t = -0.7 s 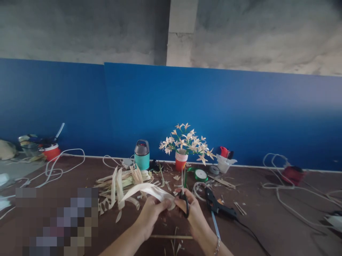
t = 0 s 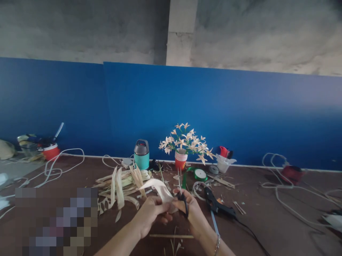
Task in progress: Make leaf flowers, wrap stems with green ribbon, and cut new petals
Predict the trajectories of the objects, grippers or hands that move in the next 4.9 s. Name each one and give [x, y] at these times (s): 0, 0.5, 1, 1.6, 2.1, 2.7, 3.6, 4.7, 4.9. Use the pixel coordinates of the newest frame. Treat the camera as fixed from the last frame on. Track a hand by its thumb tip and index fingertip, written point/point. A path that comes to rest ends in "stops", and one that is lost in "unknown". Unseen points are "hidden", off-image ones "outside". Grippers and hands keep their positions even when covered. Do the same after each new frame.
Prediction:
black-handled scissors: [181, 196] [180, 198] [182, 195] [181, 196] [180, 197] [173, 204] [173, 204] [175, 208] [175, 208]
long dried corn husk strip: [159, 186] [170, 184] [171, 184] [167, 183] [150, 176] [146, 175] [144, 174] [150, 170] [151, 169]
left hand: [174, 205]/[174, 207] [175, 202]/[172, 210] [174, 200]/[167, 211] [175, 203]/[172, 209] [167, 191]/[164, 195] [162, 187]/[159, 193] stops
right hand: [173, 201]/[175, 193] [169, 204]/[174, 194] [171, 200]/[175, 192] [173, 203]/[175, 195] [171, 201]/[173, 196] [169, 212]/[166, 209] [169, 210]/[168, 210] [167, 216]/[169, 215] [167, 218]/[170, 215]

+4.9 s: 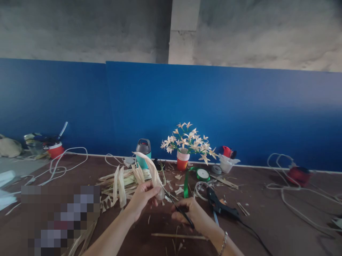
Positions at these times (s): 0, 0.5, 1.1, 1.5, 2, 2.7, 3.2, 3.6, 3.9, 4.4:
long dried corn husk strip: [152, 168] [154, 167] [153, 167] [149, 170] [150, 170] [150, 170] [149, 170] [148, 170] [147, 175] [146, 178]
left hand: [162, 187]/[160, 192] [162, 191]/[160, 193] [162, 193]/[161, 189] [161, 190]/[159, 188] [164, 193]/[161, 186] [164, 194]/[161, 185] [164, 191]/[160, 183] [164, 191]/[160, 183] [163, 193]/[160, 188] [162, 189]/[161, 191]

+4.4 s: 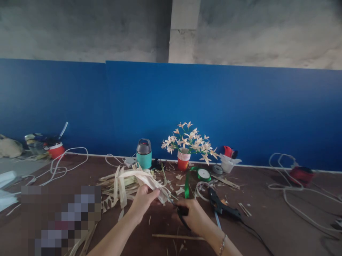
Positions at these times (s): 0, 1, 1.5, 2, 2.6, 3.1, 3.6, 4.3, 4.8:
long dried corn husk strip: [146, 178] [148, 183] [150, 184] [151, 185] [141, 177] [143, 182] [143, 183] [144, 183] [145, 179]
left hand: [162, 189]/[162, 191] [163, 192]/[163, 192] [165, 193]/[164, 193] [166, 195]/[164, 194] [158, 185]/[157, 188] [163, 192]/[160, 187] [164, 197]/[160, 185] stops

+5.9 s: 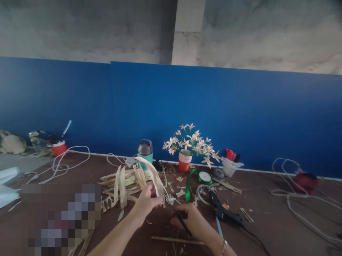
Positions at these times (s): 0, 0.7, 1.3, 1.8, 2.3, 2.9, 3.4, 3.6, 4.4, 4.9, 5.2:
left hand: [164, 200]/[163, 189] [165, 201]/[164, 190] [164, 199]/[163, 202] [165, 201]/[163, 207] [166, 202]/[163, 207] [163, 194]/[163, 199] [163, 194]/[164, 201] [163, 194]/[164, 200] [163, 195]/[164, 199] stops

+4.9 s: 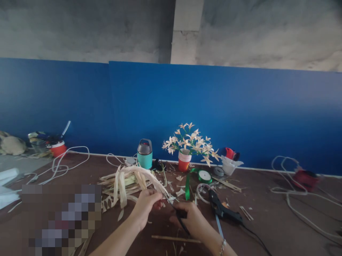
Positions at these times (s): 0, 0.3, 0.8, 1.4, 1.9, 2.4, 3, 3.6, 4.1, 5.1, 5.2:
long dried corn husk strip: [148, 175] [148, 176] [146, 174] [147, 176] [148, 177] [150, 181] [151, 183] [152, 184] [152, 185] [144, 168] [145, 168]
left hand: [164, 195]/[164, 199] [164, 195]/[165, 197] [158, 184]/[156, 189] [159, 186]/[157, 192] [161, 186]/[159, 191] [163, 188]/[160, 192] [165, 191]/[161, 194] [165, 191]/[163, 193] [166, 193]/[164, 195] [153, 182]/[151, 182] [155, 183]/[153, 185]

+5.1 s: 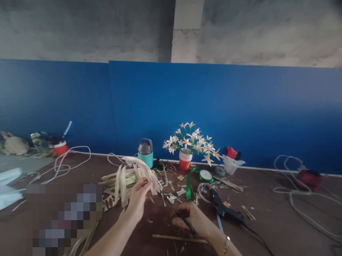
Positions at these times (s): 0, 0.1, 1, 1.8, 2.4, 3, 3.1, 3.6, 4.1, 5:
long dried corn husk strip: [144, 167] [145, 167] [154, 170] [153, 184] [154, 187] [148, 182] [138, 178] [149, 169] [159, 173] [159, 177]
left hand: [154, 182]/[152, 181] [155, 183]/[154, 184] [162, 191]/[162, 190] [167, 195]/[168, 195] [171, 197]/[171, 197] [161, 189]/[160, 190] [157, 185]/[154, 185] [160, 188]/[159, 187] [166, 197]/[164, 189] [168, 201]/[165, 191]
right hand: [172, 223]/[172, 221] [171, 223]/[172, 221] [170, 220]/[172, 220] [168, 221]/[169, 216] [167, 219]/[165, 214] [169, 222]/[169, 216] [172, 223]/[172, 217] [174, 222]/[174, 220] [171, 220]/[172, 219] [170, 218]/[175, 220]

